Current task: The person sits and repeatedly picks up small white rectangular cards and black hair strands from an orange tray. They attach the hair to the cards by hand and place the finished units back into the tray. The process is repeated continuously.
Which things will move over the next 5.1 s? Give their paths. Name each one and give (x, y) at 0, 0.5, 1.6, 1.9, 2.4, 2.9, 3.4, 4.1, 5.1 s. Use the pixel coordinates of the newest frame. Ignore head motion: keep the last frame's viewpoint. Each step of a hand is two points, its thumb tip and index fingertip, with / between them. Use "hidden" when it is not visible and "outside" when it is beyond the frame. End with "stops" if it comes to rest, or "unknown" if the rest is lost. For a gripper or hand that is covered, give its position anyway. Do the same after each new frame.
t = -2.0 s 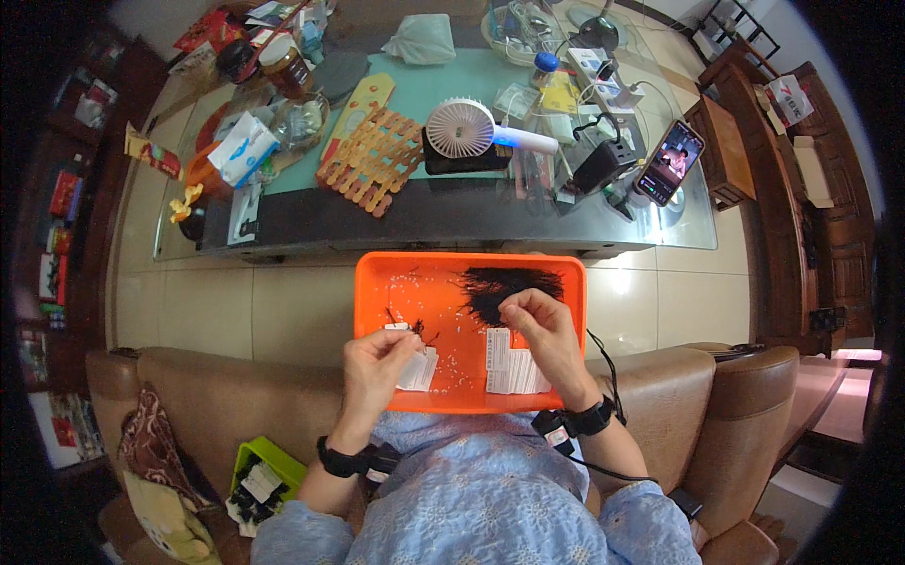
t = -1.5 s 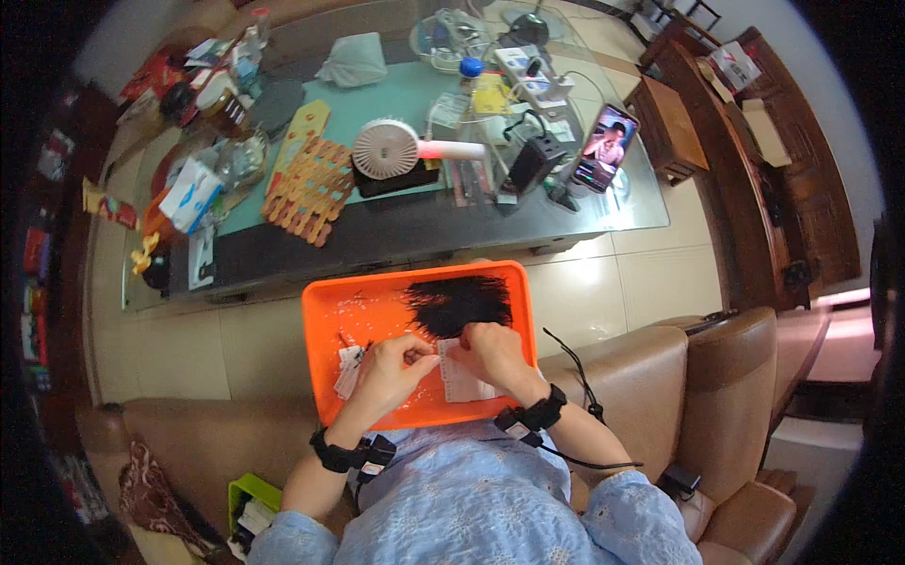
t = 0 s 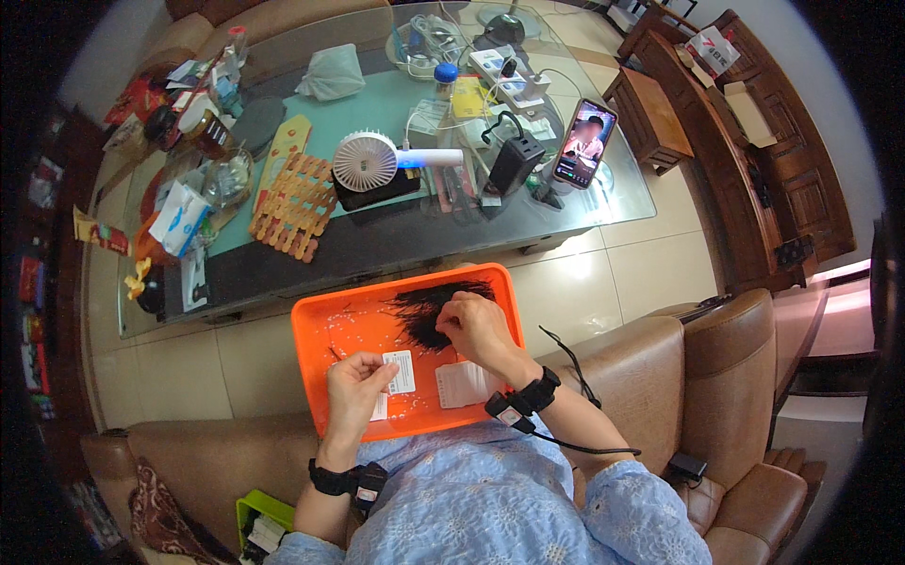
small white printed card: (399, 373) (393, 357) (400, 362) (395, 370) (388, 383) (403, 392) hidden hidden (424, 392)
thin black strand: hidden (415, 345) (406, 351) (403, 353) (403, 375) (403, 357) (399, 356) (389, 358) (398, 370)
left hand: (394, 366)/(390, 363) (384, 352)/(384, 348) (399, 364)/(405, 360) (397, 355)/(398, 350) (382, 348)/(387, 346) (395, 358)/(399, 355) (390, 358)/(391, 353) (381, 357)/(384, 354) (379, 373)/(384, 363)
right hand: (443, 324)/(445, 320) (421, 351)/(423, 339) (408, 365)/(411, 351) (406, 365)/(407, 344) (427, 373)/(408, 355) (408, 374)/(405, 363) (405, 363)/(413, 357) (397, 373)/(397, 368) (406, 377)/(405, 377)

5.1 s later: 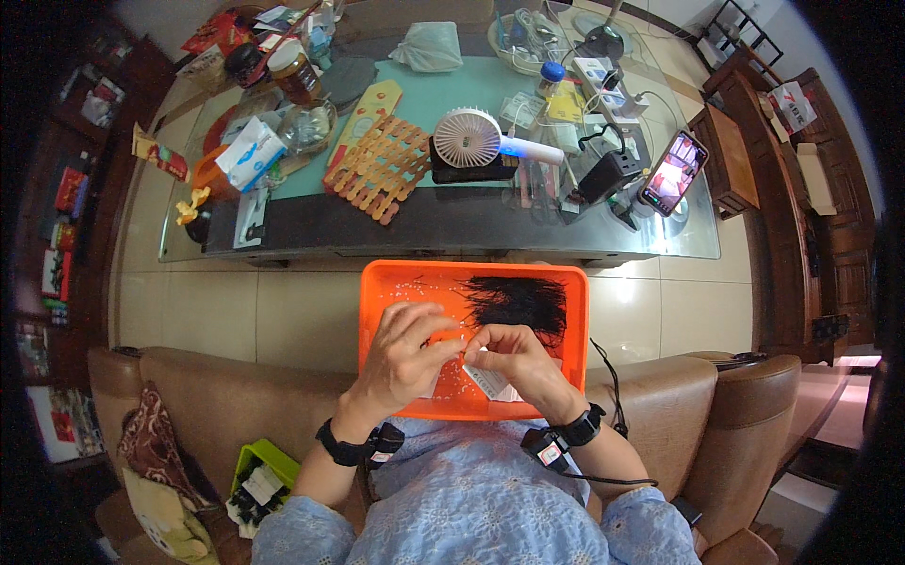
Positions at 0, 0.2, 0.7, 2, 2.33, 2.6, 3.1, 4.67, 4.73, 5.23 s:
small white printed card: (488, 380) (494, 380) (504, 384) hidden (495, 372) (492, 374) (486, 379) (456, 383) (457, 384) (465, 386)
left hand: (443, 351)/(453, 342) (439, 349)/(444, 343) (446, 356)/(456, 348) (451, 355)/(452, 360) (458, 350)/(460, 348) (458, 349)/(458, 347) (461, 352)/(461, 350) stops
right hand: (469, 360)/(468, 361) (465, 360)/(463, 359) (463, 362)/(460, 363) (470, 362)/(469, 351) (469, 358)/(464, 346) (474, 349)/(475, 345) (471, 350)/(469, 355) (481, 339)/(480, 340) (484, 338)/(482, 339) (473, 350)/(471, 350)

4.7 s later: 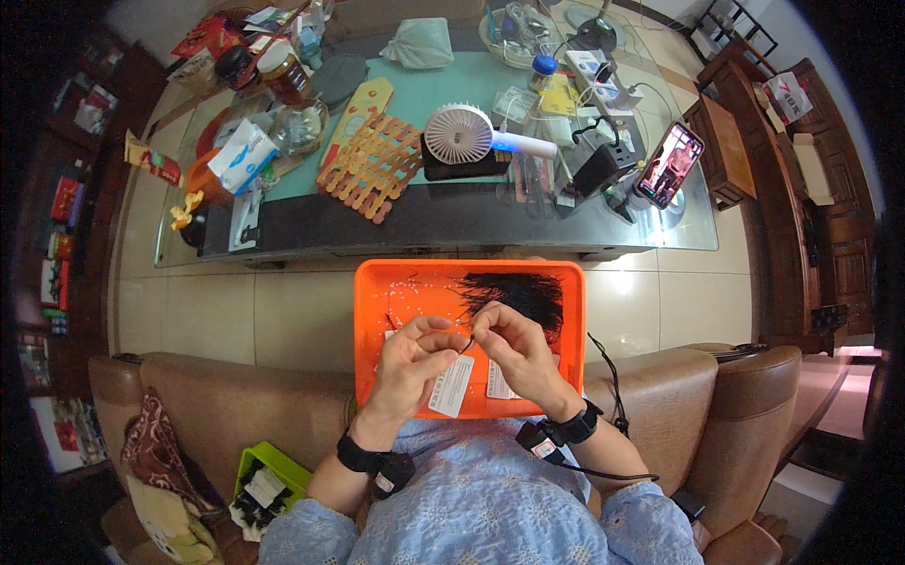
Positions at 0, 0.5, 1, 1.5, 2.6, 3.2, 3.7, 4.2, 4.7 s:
small white printed card: (451, 384) (459, 387) (462, 391) (408, 382) stops
small white printed card: hidden hidden hidden (493, 372) (493, 372) (484, 366) (470, 357) (481, 363) (493, 370)
thin black strand: (468, 343) (463, 350) (461, 343) (427, 345) hidden hidden hidden hidden hidden
left hand: (452, 354)/(449, 323) (458, 356)/(451, 327) (463, 364)/(459, 338) (416, 355)/(412, 338) (468, 359)/(462, 337) (462, 357)/(457, 344) (456, 340)/(450, 329) (473, 355)/(474, 333) (465, 345)/(467, 341)
right hand: (480, 336)/(478, 336) (469, 349)/(467, 349) (466, 347)/(464, 352) (489, 336)/(490, 330) (503, 363)/(502, 362) (498, 365)/(499, 358) (492, 368)/(495, 363) (485, 360)/(489, 357) (483, 364)/(478, 362)

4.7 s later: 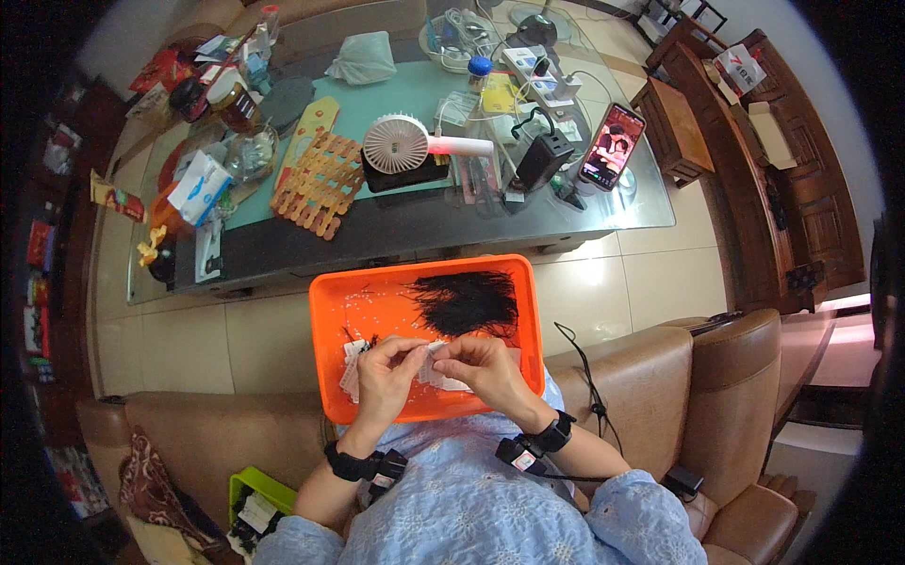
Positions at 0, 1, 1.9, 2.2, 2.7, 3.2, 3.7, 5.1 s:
small white printed card: (431, 363) (414, 357) (412, 378) (416, 379) (422, 387) (415, 369) (415, 372) (414, 362)
thin black strand: (435, 348) (430, 349) (410, 358) (404, 349) (409, 355) (415, 353) (416, 341) (414, 353)
left hand: (422, 348)/(424, 344) (420, 349)/(428, 345) (397, 354)/(400, 353) (379, 342)/(380, 331) (391, 359)/(390, 350) (408, 356)/(407, 354) (404, 351)/(403, 350) (404, 358)/(405, 354)
right hand: (440, 364)/(435, 362) (434, 357)/(437, 354) (417, 364)/(415, 366) (422, 356)/(421, 359) (422, 365)/(417, 362) (424, 354)/(417, 347) (429, 346)/(420, 341) (419, 353)/(425, 350)

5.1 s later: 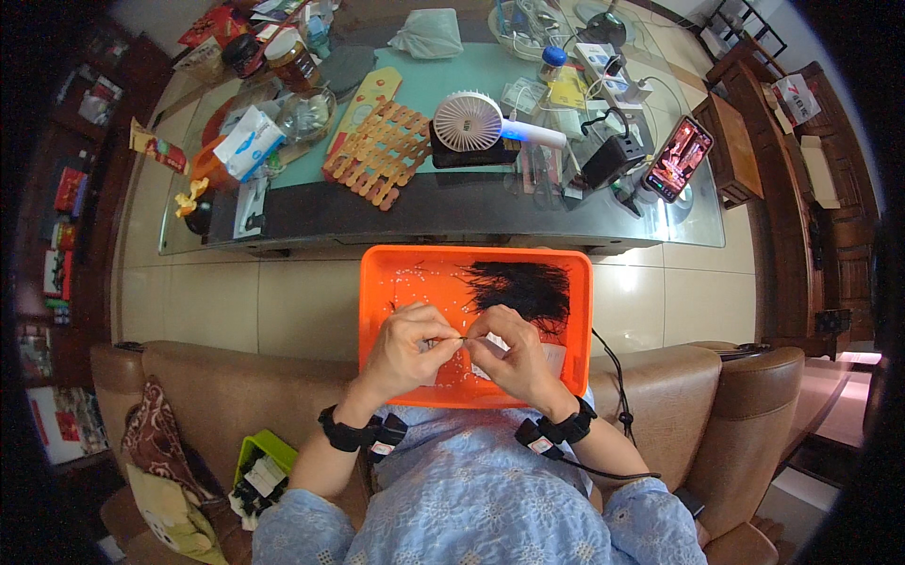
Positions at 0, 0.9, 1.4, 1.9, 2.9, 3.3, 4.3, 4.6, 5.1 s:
small white printed card: (488, 355) (478, 368) (480, 363) (469, 363) (467, 374) (460, 381) (468, 376) (486, 364) (486, 365)
left hand: (453, 343)/(454, 338) (458, 343)/(459, 340) (457, 343)/(461, 338) (457, 338)/(459, 328) (462, 345)/(457, 325) (456, 350)/(451, 321) (467, 351)/(460, 327) (461, 347)/(463, 340) (459, 348)/(459, 342)

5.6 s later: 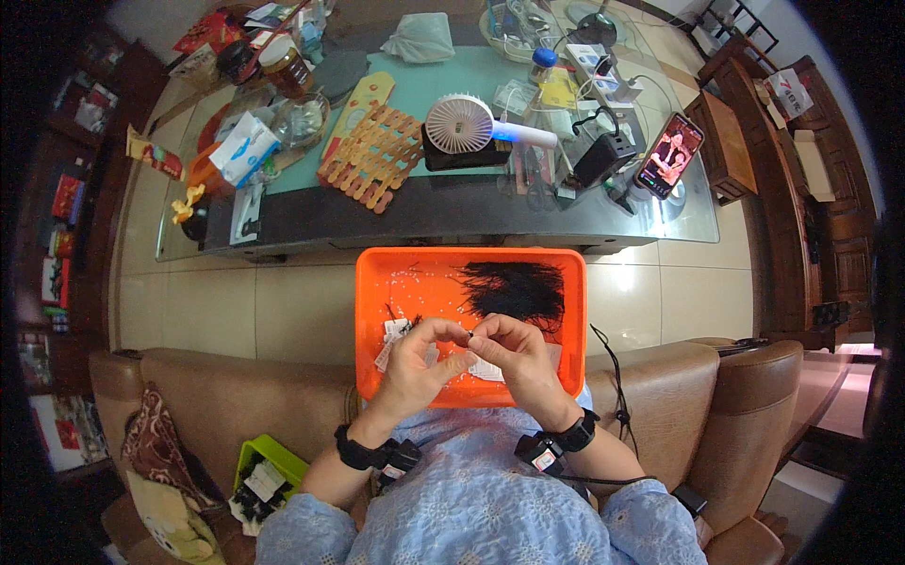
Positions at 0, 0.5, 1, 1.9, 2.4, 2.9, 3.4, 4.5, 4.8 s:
small white printed card: (482, 367) (467, 370) (390, 356) (390, 356) (390, 356) (390, 356) (390, 356) hidden hidden
small white printed card: hidden hidden (479, 351) (461, 336) (468, 339) (439, 331) (435, 331) (475, 363) (476, 372)
thin black strand: hidden hidden hidden hidden hidden (488, 322) hidden (482, 363) (480, 370)
left hand: (467, 345)/(463, 345) (467, 360)/(463, 355) (465, 351)/(456, 332) (456, 327)/(462, 320) (479, 339)/(475, 334) (432, 321)/(426, 308) (423, 322)/(420, 314) (460, 352)/(457, 343) (465, 365)/(460, 355)
right hand: (473, 341)/(472, 343) (470, 335)/(463, 337) (504, 308)/(501, 308) (499, 311)/(499, 309) (482, 317)/(479, 304) (497, 327)/(493, 316) (478, 341)/(478, 331) (492, 384)/(500, 378) (487, 386)/(495, 380)

